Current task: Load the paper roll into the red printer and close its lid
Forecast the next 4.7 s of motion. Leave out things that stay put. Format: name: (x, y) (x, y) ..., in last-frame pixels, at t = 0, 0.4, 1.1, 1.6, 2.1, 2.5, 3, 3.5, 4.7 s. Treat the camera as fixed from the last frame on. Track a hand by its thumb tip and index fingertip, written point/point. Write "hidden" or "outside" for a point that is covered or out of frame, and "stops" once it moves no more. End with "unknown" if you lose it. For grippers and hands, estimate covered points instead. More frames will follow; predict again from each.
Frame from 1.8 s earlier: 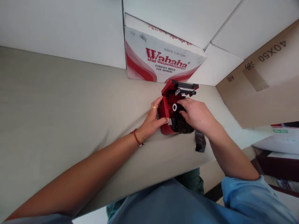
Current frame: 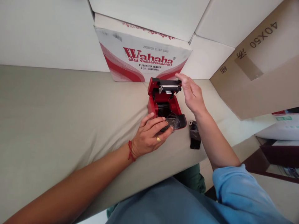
black paper roll with white core: (163, 108) hidden hidden hidden (165, 111) (162, 108) (191, 119) (183, 133) (183, 133)
black paper roll with white core: (193, 126) (193, 126) (193, 126) (193, 126) (193, 126) (193, 126) (193, 126) (198, 127) (164, 112)
left hand: (165, 132)/(175, 131) (163, 132)/(175, 131) (152, 117)/(146, 100) (157, 122)/(147, 94) (159, 123)/(150, 97) stops
right hand: (186, 77)/(175, 73) (181, 110)/(173, 112) (185, 114)/(173, 113) (185, 132)/(175, 127) (172, 106)/(168, 109) (168, 111)/(164, 107) (191, 121)/(189, 120) (202, 129)/(199, 126) (172, 110)/(165, 104)

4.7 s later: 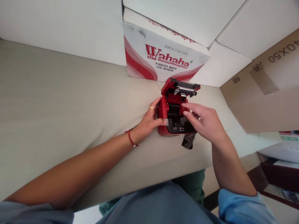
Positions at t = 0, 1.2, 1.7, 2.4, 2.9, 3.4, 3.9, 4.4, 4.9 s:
black paper roll with white core: (174, 110) (174, 110) (174, 110) (174, 110) (174, 110) (174, 110) (174, 110) (175, 111) (216, 128)
left hand: (166, 122)/(163, 97) (173, 133)/(183, 134) (171, 133)/(182, 127) (167, 110)/(163, 91) (167, 116)/(164, 94) (169, 122)/(165, 95) stops
right hand: (184, 113)/(177, 106) (211, 92)/(193, 93) (195, 119)/(186, 116) (196, 115)/(186, 116) (193, 128)/(182, 126) (192, 140)/(185, 132) (187, 114)/(182, 117) (178, 112)/(173, 109) (215, 131)/(213, 127)

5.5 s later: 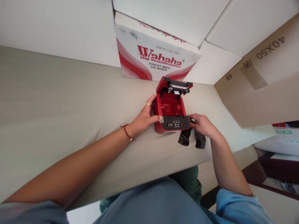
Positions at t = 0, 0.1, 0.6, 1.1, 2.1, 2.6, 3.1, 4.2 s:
black paper roll with white core: (191, 123) (196, 126) (173, 105) (169, 102) (169, 108) (169, 108) (169, 108) hidden
left hand: (163, 118)/(159, 94) (163, 118)/(159, 94) (163, 117)/(159, 94) (163, 117)/(159, 93) (163, 116)/(158, 93) (172, 134)/(186, 129) (173, 130)/(183, 129) (161, 120)/(158, 97)
right hand: (189, 123)/(186, 121) (195, 127)/(192, 124) (176, 109)/(171, 104) (169, 106)/(165, 102) (183, 130)/(176, 127) (194, 115)/(185, 112) (200, 80)/(180, 85) (184, 123)/(177, 118)

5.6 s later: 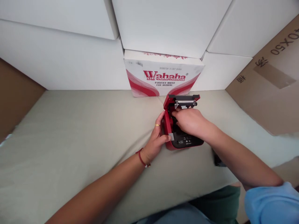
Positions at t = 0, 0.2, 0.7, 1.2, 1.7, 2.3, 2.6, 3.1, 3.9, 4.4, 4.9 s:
black paper roll with white core: (178, 123) (178, 123) (217, 137) (201, 158) stops
black paper roll with white core: (218, 159) (218, 159) (218, 159) (217, 137) (198, 127) (178, 122) stops
left hand: (172, 138)/(166, 111) (172, 137)/(166, 111) (171, 136)/(167, 110) (172, 135)/(168, 110) (172, 136)/(167, 110) (171, 135)/(166, 110) (171, 135)/(167, 110) (177, 144)/(180, 129) (183, 150)/(194, 145) (182, 150)/(198, 143) (171, 133)/(164, 109)
right hand: (179, 120)/(174, 119) (179, 122)/(176, 121) (212, 138)/(212, 135) (220, 140)/(212, 132) (203, 131)/(195, 122) (181, 120)/(174, 115) (185, 151)/(180, 134) (188, 157)/(184, 139) (204, 120)/(190, 115) (199, 128)/(188, 123) (198, 147)/(188, 140)

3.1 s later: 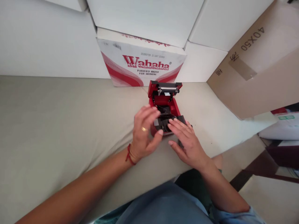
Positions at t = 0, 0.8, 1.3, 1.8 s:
left hand: (161, 130)/(162, 114) (167, 135)/(177, 129) (166, 135)/(179, 126) (155, 121)/(147, 98)
right hand: (171, 140)/(167, 124) (184, 104)/(172, 102) (181, 113)/(171, 110) (180, 130)/(171, 125)

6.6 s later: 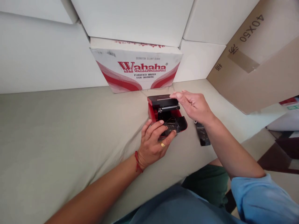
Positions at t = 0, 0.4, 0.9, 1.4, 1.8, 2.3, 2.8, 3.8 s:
black paper roll with white core: (164, 116) (164, 116) (164, 116) (164, 116) (164, 116) (166, 110) (193, 130) hidden
black paper roll with white core: (199, 125) (199, 125) (199, 125) (199, 125) (199, 125) (199, 125) (199, 125) (170, 110)
left hand: (166, 135)/(176, 133) (166, 136)/(175, 133) (155, 124)/(146, 102) (157, 126)/(141, 99) (157, 125)/(146, 100) (156, 126)/(149, 101) stops
right hand: (174, 94)/(167, 101) (170, 114)/(168, 116) (175, 119)/(169, 117) (180, 137)/(173, 132) (171, 109)/(167, 113) (171, 115)/(167, 110) (195, 132)/(191, 129) (173, 114)/(166, 109)

